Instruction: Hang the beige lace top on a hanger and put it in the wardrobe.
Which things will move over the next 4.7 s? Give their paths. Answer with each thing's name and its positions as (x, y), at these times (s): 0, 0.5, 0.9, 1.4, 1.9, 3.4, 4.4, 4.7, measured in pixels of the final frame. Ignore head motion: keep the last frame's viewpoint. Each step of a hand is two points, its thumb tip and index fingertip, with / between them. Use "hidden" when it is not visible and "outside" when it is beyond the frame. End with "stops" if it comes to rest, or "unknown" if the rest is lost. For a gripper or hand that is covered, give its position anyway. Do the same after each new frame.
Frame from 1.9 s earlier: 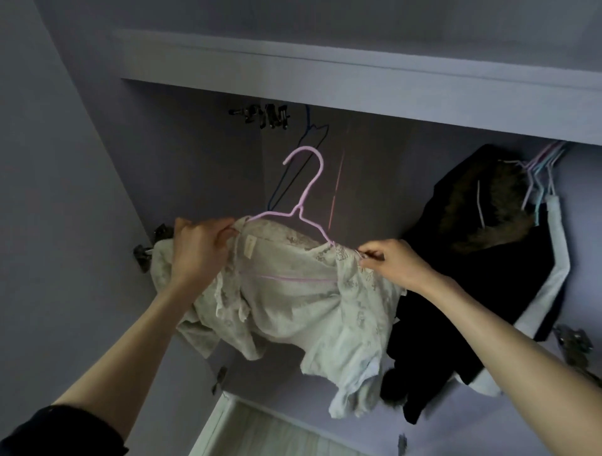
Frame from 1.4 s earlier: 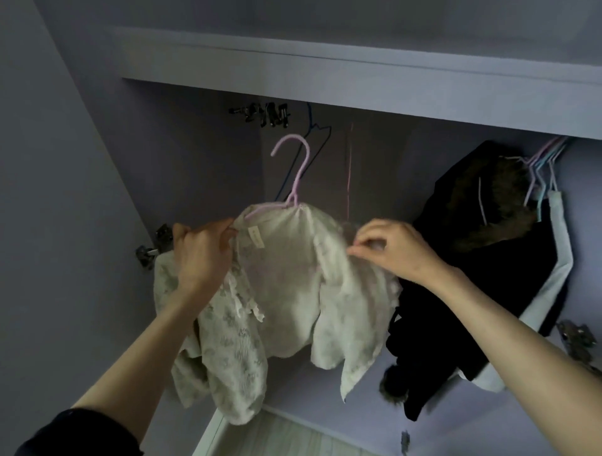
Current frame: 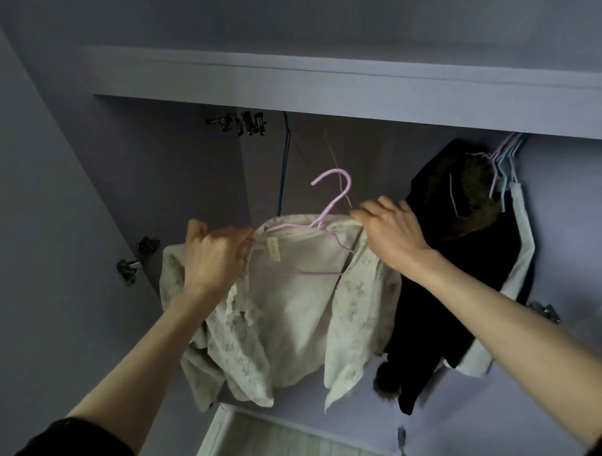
beige lace top: (287, 301) (284, 301) (339, 341) (412, 344) (438, 335) (451, 239) (466, 278) (466, 278)
light pink plastic hanger: (318, 224) (312, 199) (349, 258) (422, 253) (454, 223) hidden (500, 155) (500, 155)
left hand: (243, 237)/(246, 242) (237, 224)/(240, 216) (288, 269)/(295, 265) (355, 266)/(360, 267) (378, 235)/(396, 202) (364, 174)/(425, 111) (365, 217)/(382, 168) (284, 307)/(281, 282)
right hand: (372, 220)/(351, 204) (334, 236)/(335, 237) (369, 282)/(383, 289) (444, 273)/(448, 276) (469, 246)/(468, 253) (481, 159)/(480, 164) (428, 210)/(435, 189) (331, 286)/(327, 267)

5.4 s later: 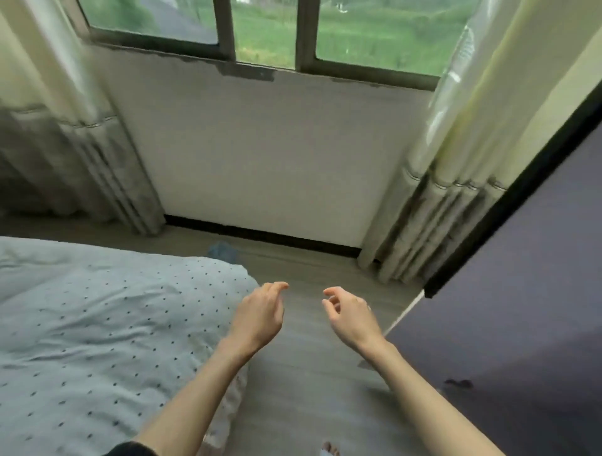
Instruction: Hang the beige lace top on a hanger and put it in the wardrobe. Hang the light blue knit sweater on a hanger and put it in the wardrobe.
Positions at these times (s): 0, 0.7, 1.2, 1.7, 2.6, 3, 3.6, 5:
light blue knit sweater: (223, 252) (223, 252) (223, 252) (223, 252) (212, 257) (202, 209) (229, 155) (391, 286)
left hand: (279, 294)/(285, 277) (196, 237)/(191, 227) (200, 254)/(193, 249) (223, 287)/(217, 286) (218, 287)/(218, 290) (215, 226)/(214, 229) (231, 118)/(231, 123) (411, 290)/(417, 250)
right hand: (323, 297)/(321, 289) (231, 214)/(228, 214) (214, 238)/(213, 239) (221, 273)/(226, 274) (235, 271)/(236, 276) (229, 236)/(228, 230) (241, 153)/(240, 154) (500, 215)/(499, 205)

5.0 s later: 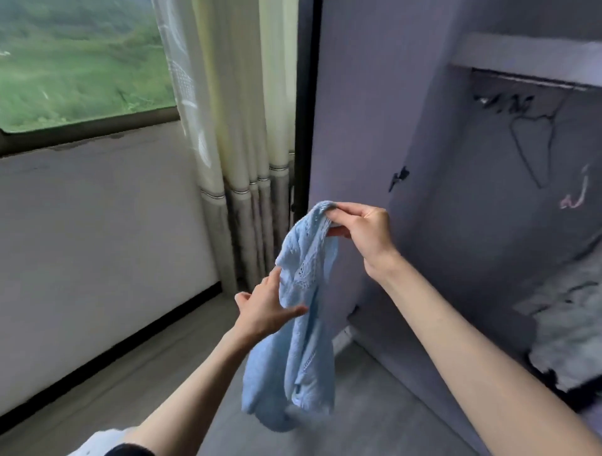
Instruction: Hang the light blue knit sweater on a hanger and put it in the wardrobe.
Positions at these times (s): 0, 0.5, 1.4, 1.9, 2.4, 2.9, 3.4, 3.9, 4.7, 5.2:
light blue knit sweater: (296, 320) (533, 362) outside outside outside outside outside outside outside outside
left hand: (307, 304)/(288, 267) (463, 290)/(465, 301) (520, 275)/(510, 271) (587, 246)/(576, 251) outside (571, 203)/(589, 208) (556, 221)/(556, 230) (595, 208)/outside (489, 196)/(515, 206) (490, 228)/(493, 234)
right hand: (326, 213)/(321, 207) (561, 250)/(562, 241) outside outside outside (570, 299)/(590, 305) outside (584, 302)/outside outside outside

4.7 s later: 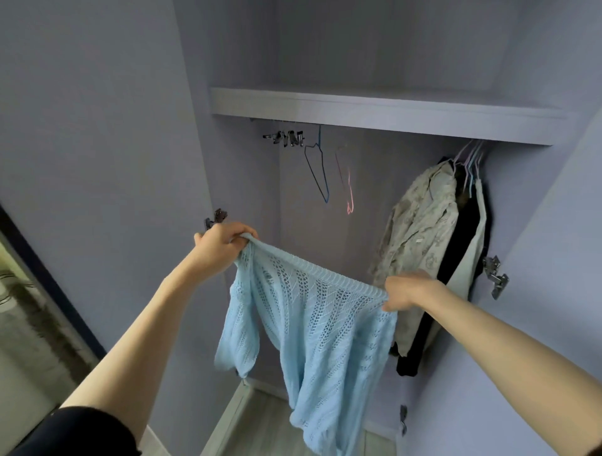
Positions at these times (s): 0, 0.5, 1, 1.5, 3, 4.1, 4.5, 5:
light blue knit sweater: (320, 343) (330, 343) (318, 348) (324, 358) (304, 334) (290, 266) (285, 262) (292, 265)
thin salmon-pink wire hanger: (345, 181) (345, 181) (345, 181) (345, 181) (345, 181) (346, 164) (344, 158) (336, 160)
left hand: (240, 234)/(257, 239) (255, 260)/(263, 264) (256, 258)/(256, 259) (255, 274)/(254, 276) (258, 268)/(255, 266) (281, 218)/(281, 219) stops
right hand: (383, 304)/(396, 302) (374, 264)/(405, 256) (370, 304)/(408, 302) (402, 298)/(411, 297) (395, 241)/(403, 251) (338, 175)/(339, 180) (344, 170)/(340, 165) (321, 169)/(330, 151)

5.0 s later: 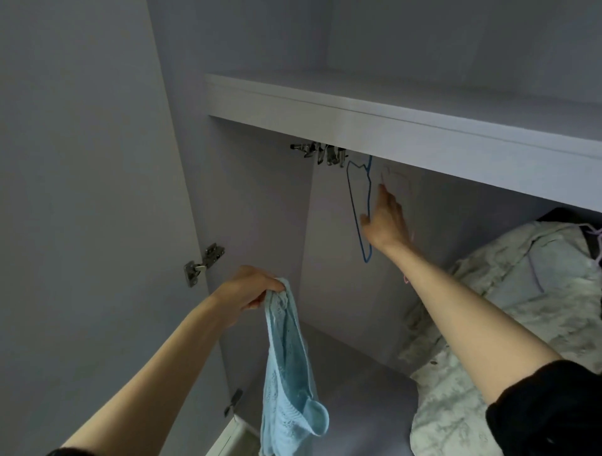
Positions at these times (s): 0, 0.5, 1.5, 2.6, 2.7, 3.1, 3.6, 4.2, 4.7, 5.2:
light blue knit sweater: (290, 381) (257, 369) (263, 410) (252, 409) (254, 408) (278, 408) (288, 404) (294, 410) (279, 378) (284, 389)
blue wire hanger: (360, 202) (363, 201) (345, 373) (340, 278) (324, 288) (319, 310) (332, 309) (327, 290) (298, 259) (311, 270)
left hand: (280, 288)/(282, 289) (263, 290)/(264, 288) (253, 313)/(255, 307) (247, 284)/(248, 283) (248, 269)/(248, 270) (209, 272)/(210, 273) (222, 282)/(218, 292) (261, 293)/(260, 295) (226, 270)/(233, 269) (240, 284)/(250, 283)
right hand: (363, 213)/(382, 185) (361, 209)/(356, 206) (331, 334)/(319, 342) (368, 287)/(364, 293) (351, 287)/(347, 300) (322, 301)/(318, 315) (322, 298)/(320, 313) (314, 278)/(318, 300) (376, 301)/(375, 281) (377, 290)/(374, 278)

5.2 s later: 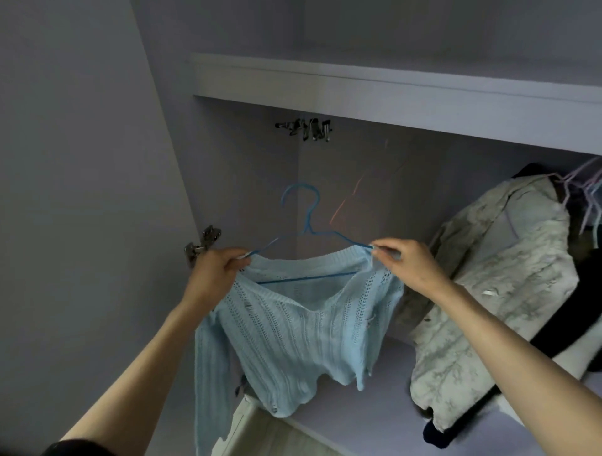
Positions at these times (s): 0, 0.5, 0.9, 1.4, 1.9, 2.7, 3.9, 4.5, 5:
light blue knit sweater: (296, 334) (350, 381) (414, 407) (483, 382) (474, 316) (493, 276) (442, 384) hidden hidden
blue wire hanger: (309, 238) (358, 286) (423, 289) (473, 255) (521, 217) (554, 202) hidden hidden hidden
left hand: (244, 256)/(252, 255) (293, 292)/(300, 288) (324, 291)/(327, 264) (401, 220)/(451, 176) (411, 177)/(478, 123) (407, 184)/(471, 124) outside unknown
right hand: (372, 250)/(368, 240) (359, 287)/(360, 291) (424, 288)/(425, 295) (487, 271)/(471, 256) (516, 223)/(516, 207) (560, 185)/(571, 171) (211, 440)/(206, 419) unknown

